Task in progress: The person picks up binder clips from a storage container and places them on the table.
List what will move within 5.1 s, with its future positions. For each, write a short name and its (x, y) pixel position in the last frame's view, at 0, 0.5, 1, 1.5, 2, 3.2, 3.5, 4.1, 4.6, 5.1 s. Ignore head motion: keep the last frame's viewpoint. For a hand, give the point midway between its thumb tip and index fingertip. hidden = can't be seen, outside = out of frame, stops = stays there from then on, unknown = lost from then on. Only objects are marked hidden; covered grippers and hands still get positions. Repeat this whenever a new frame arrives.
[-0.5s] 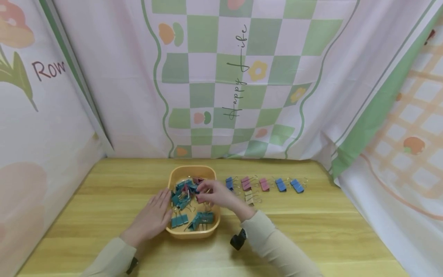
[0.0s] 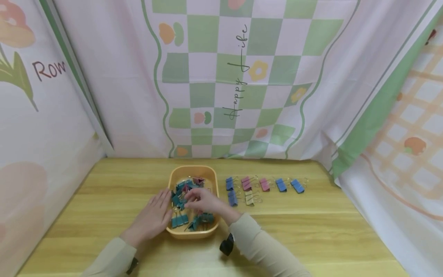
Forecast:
teal binder clip: (180, 221) (180, 221) (180, 223) (182, 222) (185, 215) (207, 193) (216, 191) (236, 185) (257, 185) (267, 193)
right hand: (194, 203) (188, 206) (188, 212) (193, 210) (200, 202) (222, 184) (233, 181) (255, 178) (275, 177) (285, 185)

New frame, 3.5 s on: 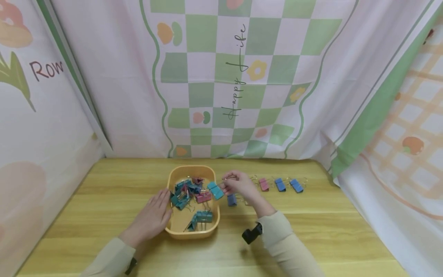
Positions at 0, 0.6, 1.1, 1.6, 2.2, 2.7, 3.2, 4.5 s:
teal binder clip: (215, 191) (235, 185) (256, 185) (266, 193) (267, 198) stops
right hand: (232, 180) (254, 177) (274, 177) (284, 185) (284, 190) (283, 191) (284, 180) (234, 165)

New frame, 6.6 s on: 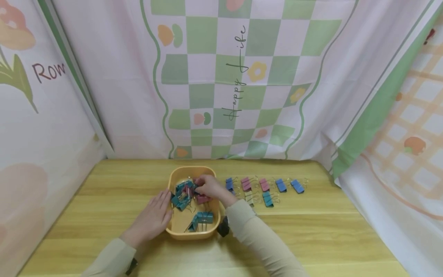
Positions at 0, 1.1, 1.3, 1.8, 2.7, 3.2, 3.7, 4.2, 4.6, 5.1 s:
teal binder clip: (192, 188) (192, 188) (193, 187) (200, 178) (217, 176) (227, 174) (246, 174) (265, 180) (278, 185) (285, 195)
right hand: (205, 188) (203, 188) (204, 186) (212, 175) (231, 172) (240, 171) (261, 168) (281, 169) (294, 173) (300, 182)

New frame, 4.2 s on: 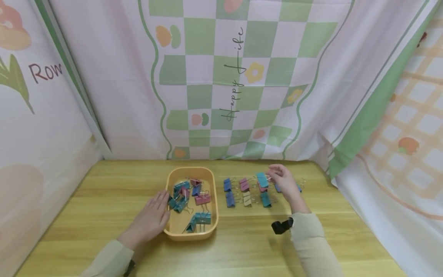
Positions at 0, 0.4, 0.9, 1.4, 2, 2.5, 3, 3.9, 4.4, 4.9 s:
teal binder clip: (262, 180) (276, 185) (282, 195) (283, 199) stops
right hand: (278, 169) (292, 173) (297, 182) (298, 186) (301, 184) (296, 165) (269, 153) (220, 167) (204, 183) (192, 197)

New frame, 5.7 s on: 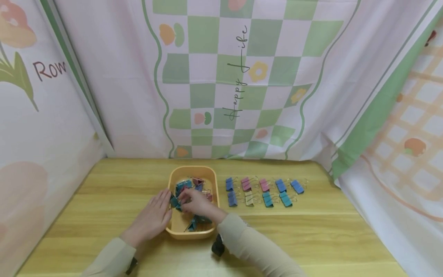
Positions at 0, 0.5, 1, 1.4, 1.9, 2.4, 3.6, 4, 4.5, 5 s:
teal binder clip: (175, 202) (176, 202) (177, 200) (180, 198) (182, 195) (188, 190) (240, 167) (258, 164) (282, 168) (295, 178)
right hand: (189, 205) (190, 203) (193, 200) (197, 197) (200, 194) (207, 186) (261, 162) (279, 160) (301, 165) (315, 174)

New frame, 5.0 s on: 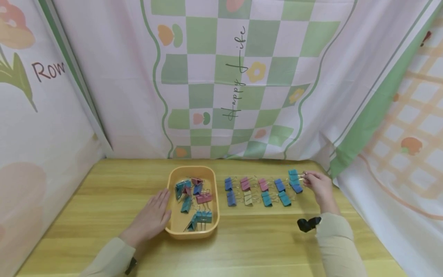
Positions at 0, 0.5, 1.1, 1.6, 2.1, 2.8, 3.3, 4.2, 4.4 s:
teal binder clip: (293, 177) (301, 191) (302, 199) stops
right hand: (313, 173) (321, 185) (321, 196) (322, 196) (328, 185) (307, 158) (276, 152) (229, 166) (220, 174)

